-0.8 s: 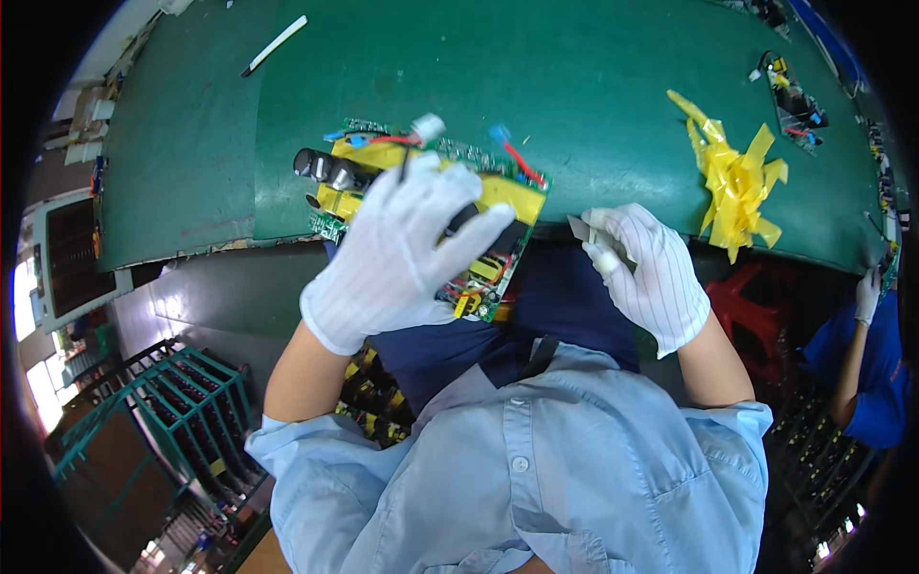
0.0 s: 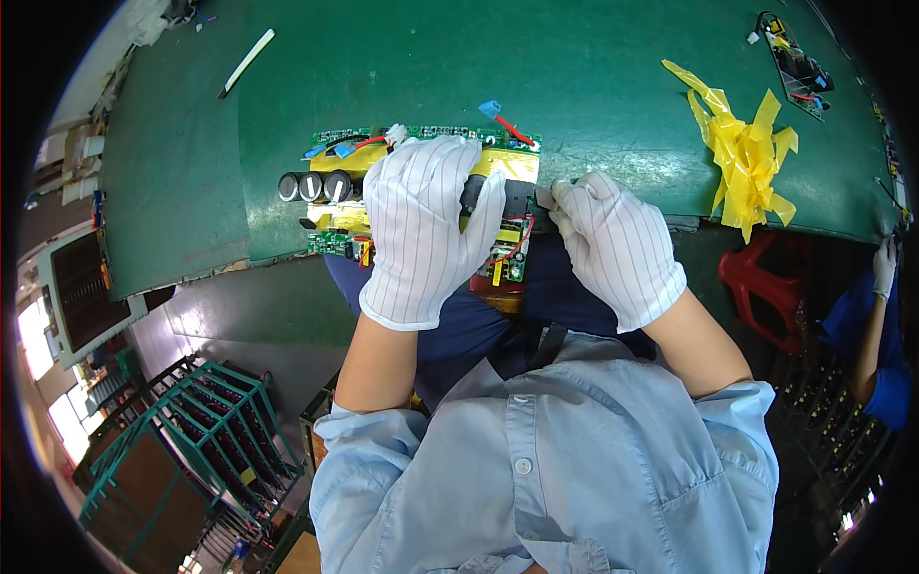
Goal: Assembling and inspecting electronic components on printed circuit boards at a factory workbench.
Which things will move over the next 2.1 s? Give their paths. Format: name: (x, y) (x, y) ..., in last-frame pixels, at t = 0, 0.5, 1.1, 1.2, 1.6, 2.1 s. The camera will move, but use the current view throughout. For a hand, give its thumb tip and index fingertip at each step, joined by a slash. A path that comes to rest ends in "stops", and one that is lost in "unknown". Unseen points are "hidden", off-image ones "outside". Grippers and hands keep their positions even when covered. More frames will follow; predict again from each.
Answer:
small metal blade: (547, 198) hidden hidden hidden (503, 177) hidden
left hand: (483, 183)/(476, 146) (483, 179)/(474, 149) (461, 167)/(408, 107) (448, 185)/(395, 121) (441, 205)/(382, 130) (466, 197)/(374, 112)
right hand: (565, 218)/(557, 197) (568, 182)/(545, 159) (519, 166)/(487, 148) (528, 160)/(497, 143) (525, 176)/(493, 176) (522, 172)/(501, 173)

